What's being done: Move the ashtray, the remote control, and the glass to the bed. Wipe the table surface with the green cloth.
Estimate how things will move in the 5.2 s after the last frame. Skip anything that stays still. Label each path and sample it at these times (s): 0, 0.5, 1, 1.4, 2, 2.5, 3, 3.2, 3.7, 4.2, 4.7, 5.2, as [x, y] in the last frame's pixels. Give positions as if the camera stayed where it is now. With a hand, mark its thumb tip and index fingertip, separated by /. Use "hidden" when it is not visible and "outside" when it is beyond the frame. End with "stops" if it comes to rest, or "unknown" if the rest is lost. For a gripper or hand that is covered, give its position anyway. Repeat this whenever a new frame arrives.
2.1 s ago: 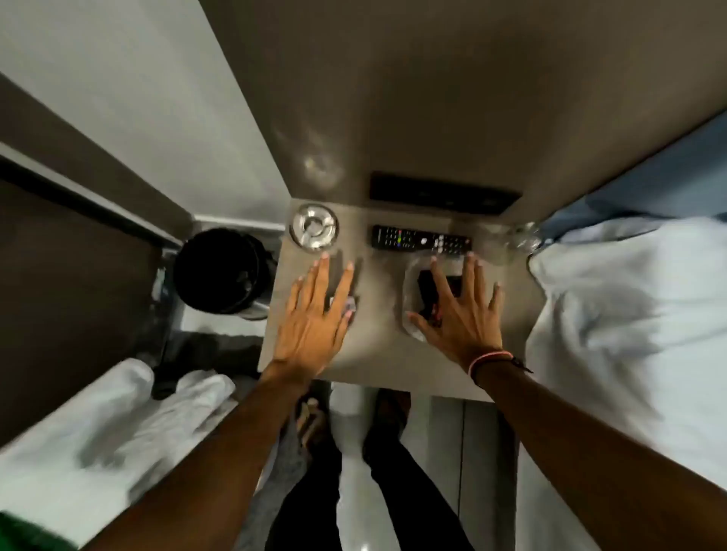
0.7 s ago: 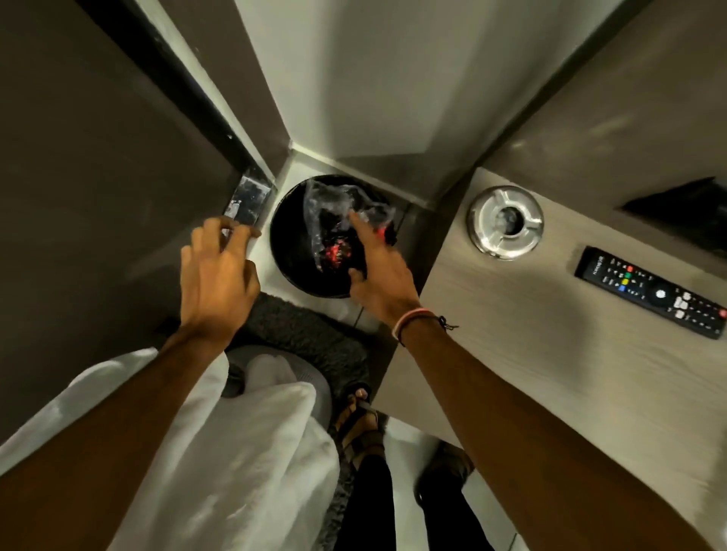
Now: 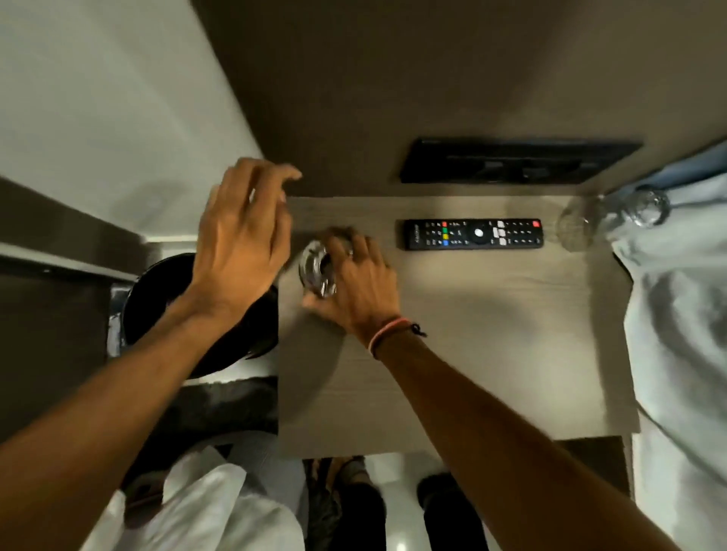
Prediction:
round steel ashtray: [321, 269] [619, 400] outside outside hidden hidden outside outside hidden hidden hidden hidden
black remote control: [473, 234] [692, 364] outside outside hidden hidden outside outside outside hidden hidden hidden
clear drinking glass: [611, 218] [611, 218] [611, 218] [611, 218] [611, 218] outside outside outside outside hidden hidden hidden
green cloth: outside outside outside outside outside outside outside outside outside outside outside [427, 476]
right hand: [304, 298]/[324, 238] [599, 417]/[642, 374] outside outside outside outside outside outside outside outside outside outside

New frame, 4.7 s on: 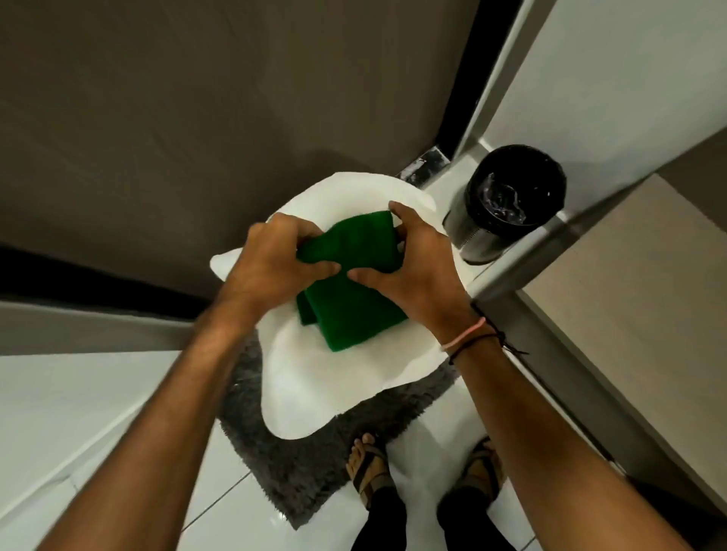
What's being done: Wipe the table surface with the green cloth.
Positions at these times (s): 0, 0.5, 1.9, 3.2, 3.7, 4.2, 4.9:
green cloth: [352, 279] outside [699, 355] [708, 253] outside outside [622, 258]
left hand: [333, 267]/[326, 249] outside [626, 261]/[644, 223] [665, 238]/[690, 204] outside [660, 244]/[674, 205] outside
right hand: [347, 273]/[388, 204] outside [691, 345]/outside [714, 246]/[722, 247] outside outside outside

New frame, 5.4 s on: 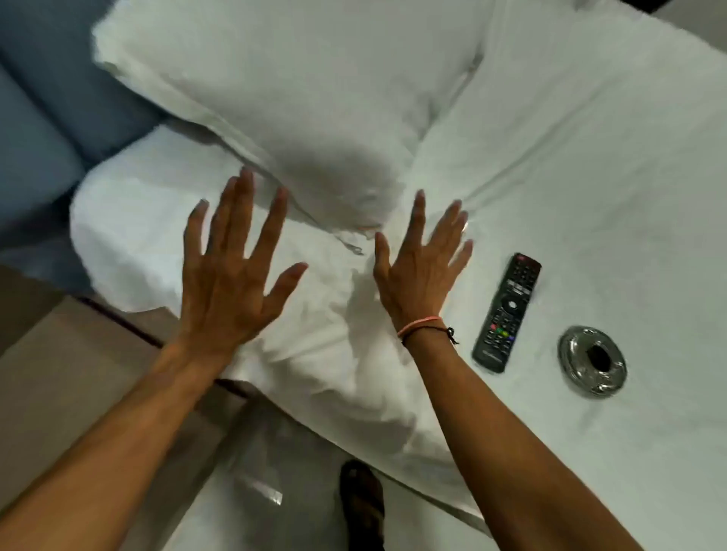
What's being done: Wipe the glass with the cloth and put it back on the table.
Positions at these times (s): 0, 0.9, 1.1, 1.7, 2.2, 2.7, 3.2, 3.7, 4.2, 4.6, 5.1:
clear drinking glass: hidden outside outside outside outside outside outside [25, 392] [18, 343] [34, 312] hidden
left hand: [298, 254]/[273, 189] outside outside outside outside outside outside outside outside outside outside
right hand: [382, 235]/[426, 196] outside outside outside outside outside outside [11, 377]/outside [12, 336]/outside [27, 323]/[6, 330] [77, 314]/[25, 356]

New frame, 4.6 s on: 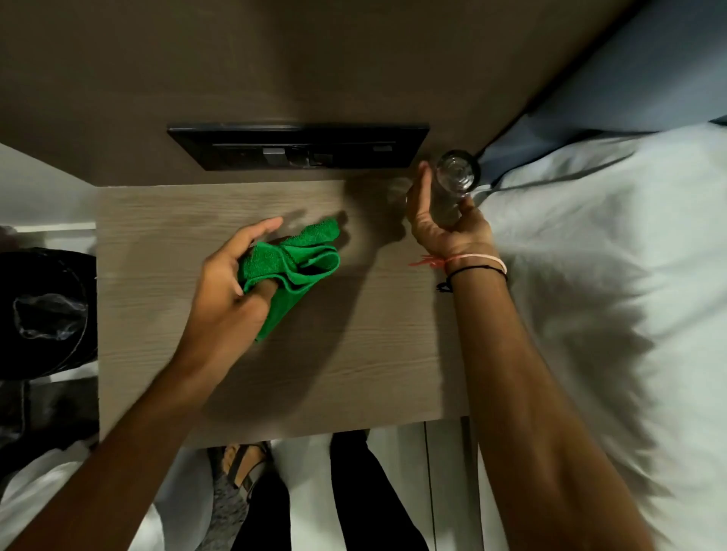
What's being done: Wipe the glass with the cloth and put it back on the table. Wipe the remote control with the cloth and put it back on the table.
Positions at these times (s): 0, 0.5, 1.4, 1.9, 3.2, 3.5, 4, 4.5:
black remote control: hidden hidden outside outside [259, 311] [296, 291] [316, 219] [313, 194]
green cloth: [290, 269] [406, 227] outside [713, 404] [290, 246] [262, 385] [161, 338] [185, 257]
left hand: [265, 289]/[285, 224] [443, 309]/[479, 261] outside outside [200, 301]/[255, 234] [149, 441]/[243, 396] [61, 369]/[122, 311] [94, 313]/[136, 222]
right hand: [444, 191]/[420, 175] [579, 290]/[484, 265] outside outside [275, 260]/[209, 261] [317, 269]/[280, 274] [326, 234]/[326, 228] [338, 225]/[340, 226]

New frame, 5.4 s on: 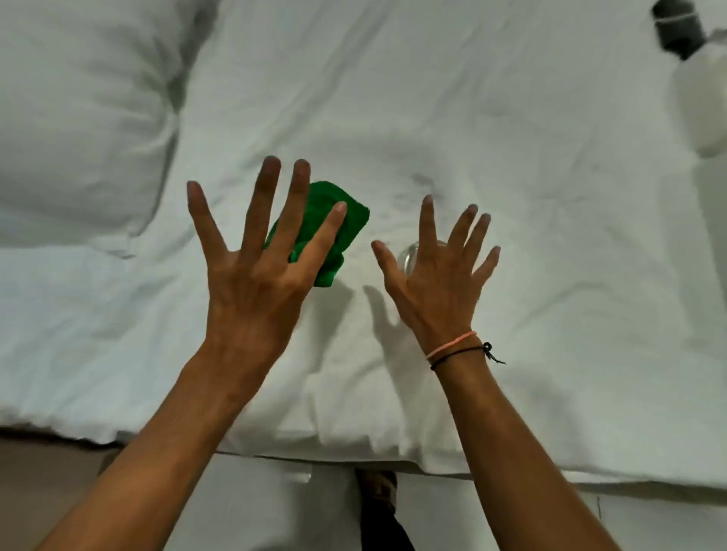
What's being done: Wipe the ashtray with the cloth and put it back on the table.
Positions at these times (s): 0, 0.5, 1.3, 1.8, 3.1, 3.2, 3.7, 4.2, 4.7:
round steel ashtray: [418, 260] [354, 287] outside outside outside outside outside outside outside
green cloth: [321, 227] [251, 242] outside outside outside outside outside outside hidden
left hand: [289, 234]/[325, 193] [207, 290]/[240, 236] outside unknown
right hand: [378, 249]/[433, 200] [323, 293]/[359, 249] outside outside outside outside outside outside unknown

